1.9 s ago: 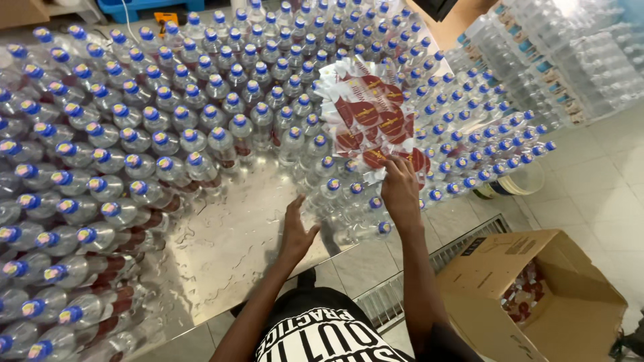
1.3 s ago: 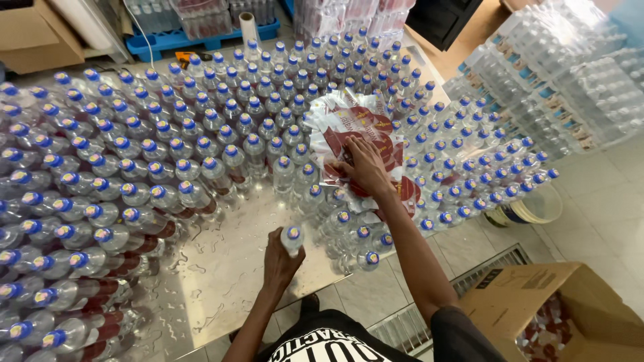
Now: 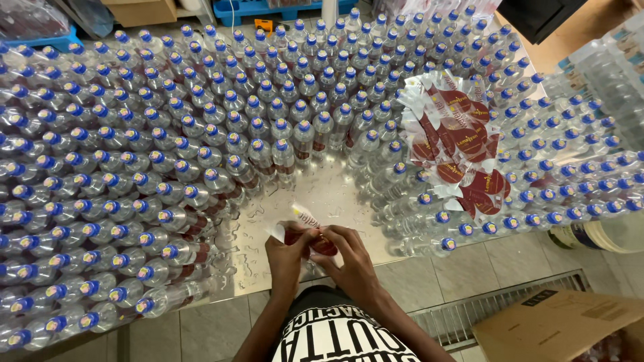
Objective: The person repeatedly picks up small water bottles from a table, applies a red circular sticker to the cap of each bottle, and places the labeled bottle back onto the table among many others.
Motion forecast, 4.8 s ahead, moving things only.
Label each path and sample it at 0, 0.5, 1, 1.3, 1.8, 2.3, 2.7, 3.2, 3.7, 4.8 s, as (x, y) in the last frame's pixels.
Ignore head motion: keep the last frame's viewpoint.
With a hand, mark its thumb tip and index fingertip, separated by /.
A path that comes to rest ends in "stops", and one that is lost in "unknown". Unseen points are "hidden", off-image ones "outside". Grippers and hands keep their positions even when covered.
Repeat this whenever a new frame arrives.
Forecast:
clear water bottle with blue cap: hidden hidden (330, 237) (330, 237) (330, 237) (330, 240) (330, 239) (329, 238) (273, 236) hidden
red and white label sleeve: (307, 233) (317, 232) (332, 242) (338, 249) (335, 244) (336, 232) (329, 246) hidden hidden hidden
left hand: (316, 230)/(303, 231) (321, 231)/(308, 221) (317, 246)/(315, 230) (312, 238)/(315, 232) (318, 236)/(318, 226) (316, 258)/(316, 232) (314, 254)/(308, 233) (337, 241)/(329, 222) (262, 265)/(247, 250) (260, 272)/(251, 275)
right hand: (313, 257)/(322, 230) (331, 237)/(335, 224) (348, 243)/(346, 232) (352, 253)/(349, 241) (352, 244)/(341, 229) (321, 247)/(346, 217) (319, 250)/(344, 217) (316, 249)/(329, 226) (269, 253)/(276, 225) (451, 162)/(461, 142)

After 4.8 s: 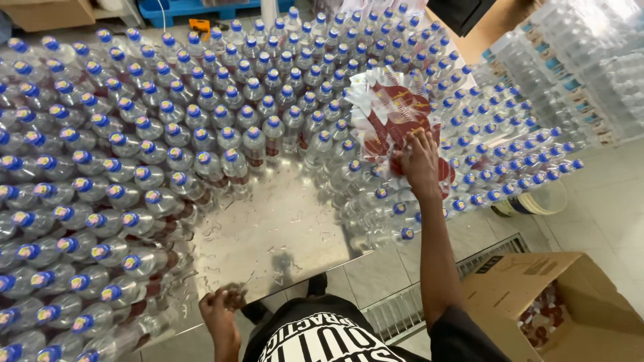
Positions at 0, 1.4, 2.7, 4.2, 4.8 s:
clear water bottle with blue cap: (345, 178) (325, 177) (287, 229) (289, 226) (290, 223)
red and white label sleeve: (411, 149) (241, 264) (290, 246) (295, 215) hidden
left hand: (224, 292)/(214, 296) (253, 263)/(244, 257) (278, 245)/(280, 239) (280, 247)/(274, 223) (300, 225)/(286, 207)
right hand: (400, 155)/(406, 134) (311, 184)/(331, 178) (300, 246)/(293, 235) (284, 235)/(299, 202) (279, 240)/(284, 226)

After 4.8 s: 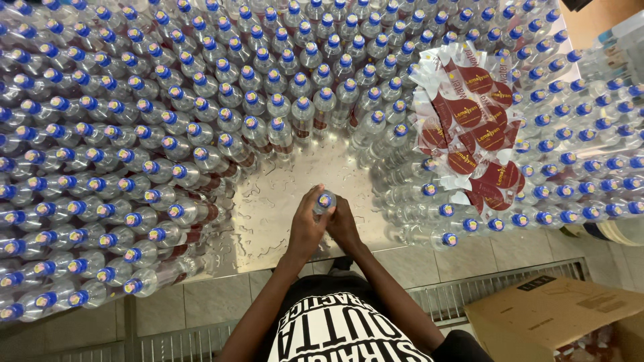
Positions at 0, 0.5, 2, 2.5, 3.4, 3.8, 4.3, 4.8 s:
clear water bottle with blue cap: (324, 204) (298, 208) hidden hidden hidden hidden hidden hidden
red and white label sleeve: hidden hidden (452, 130) (332, 206) (305, 220) (303, 226) (298, 230) (319, 234)
left hand: (333, 208)/(323, 187) (304, 211)/(297, 194) (344, 228)/(347, 219) (339, 209)/(336, 204) (306, 221)/(296, 213) (313, 229)/(301, 222) (324, 236)/(313, 233) (326, 254)/(307, 256)
right hand: (311, 217)/(319, 203) (295, 225)/(297, 202) (456, 126)/(456, 120) (352, 255)/(351, 242) (315, 222)/(331, 203) (313, 246)/(326, 218) (310, 243)/(313, 226) (331, 230)/(329, 223)

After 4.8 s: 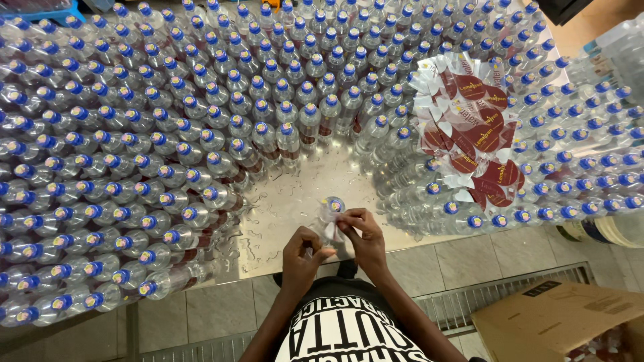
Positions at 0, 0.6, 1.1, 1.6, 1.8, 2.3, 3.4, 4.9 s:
clear water bottle with blue cap: (334, 208) (334, 208) (334, 208) (334, 208) (336, 210) (334, 210) (254, 193) (239, 186)
red and white label sleeve: (328, 227) (339, 246) (343, 219) (337, 214) (338, 213) (331, 218) hidden hidden
left hand: (336, 246)/(317, 248) (320, 211)/(334, 205) (320, 206)/(324, 201) (328, 227)/(324, 201) (333, 224)/(322, 200) (338, 220)/(321, 193) (257, 195)/(241, 177) (354, 223)/(335, 202)
right hand: (339, 224)/(338, 217) (348, 234)/(347, 230) (359, 216)/(357, 213) (348, 213)/(346, 205) (341, 216)/(348, 168) (330, 226)/(331, 188) (261, 205)/(258, 186) (443, 164)/(443, 150)

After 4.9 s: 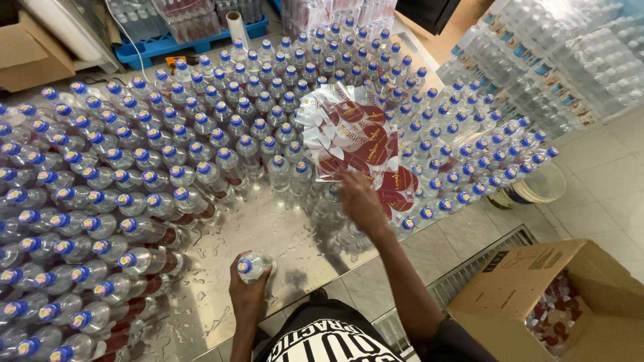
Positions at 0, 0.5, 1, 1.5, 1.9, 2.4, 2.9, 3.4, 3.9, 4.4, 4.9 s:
clear water bottle with blue cap: (254, 267) (241, 275) (241, 275) (241, 275) (241, 275) (241, 275) (239, 277) (242, 274) (245, 273) (199, 258) (154, 249)
red and white label sleeve: (347, 166) (336, 168) (210, 288) (211, 304) (226, 299) (237, 291) (231, 275) (241, 280) hidden hidden hidden
left hand: (271, 270)/(247, 253) (240, 287)/(214, 266) (202, 285)/(198, 274) (229, 301)/(206, 290) (188, 300)/(212, 286) (210, 281)/(211, 272) (225, 300)/(221, 275) (229, 298)/(219, 273) (247, 276)/(236, 260) (197, 281)/(172, 265) (193, 322)/(182, 304)
right hand: (336, 189)/(333, 176) (346, 180)/(340, 171) (227, 315)/(222, 296) (224, 306)/(221, 284) (245, 295)/(233, 282) (250, 284)/(240, 279) (237, 295)/(230, 260) (247, 289)/(242, 245) (242, 286)/(238, 265) (212, 273)/(210, 250) (227, 248)/(223, 230)

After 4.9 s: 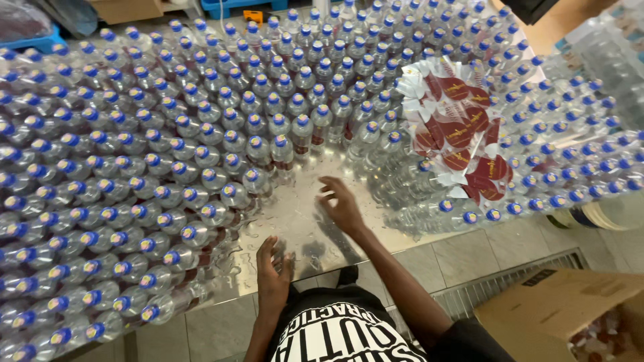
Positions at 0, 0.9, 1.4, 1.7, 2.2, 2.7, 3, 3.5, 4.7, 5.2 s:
clear water bottle with blue cap: (364, 141) (364, 141) (363, 145) (354, 142) (327, 206) stops
red and white label sleeve: hidden (360, 192) (297, 249) (289, 263) (303, 229) (328, 232) (332, 233) (334, 202) hidden hidden
left hand: (287, 255)/(275, 238) (353, 205)/(340, 192) (294, 238)/(288, 233) (287, 252)/(279, 244) (302, 219)/(293, 213) (333, 242)/(318, 219) (312, 215)/(320, 210) (317, 207)/(318, 198) (337, 207)/(326, 189) (337, 208)/(325, 189)
right hand: (318, 197)/(318, 179) (364, 208)/(355, 202) (345, 155)/(376, 146) (341, 147)/(357, 144) (323, 222)/(340, 197) (339, 230)/(343, 213) (343, 226)/(339, 215) (348, 206)/(343, 199) (315, 220)/(324, 202) (317, 221)/(324, 210)

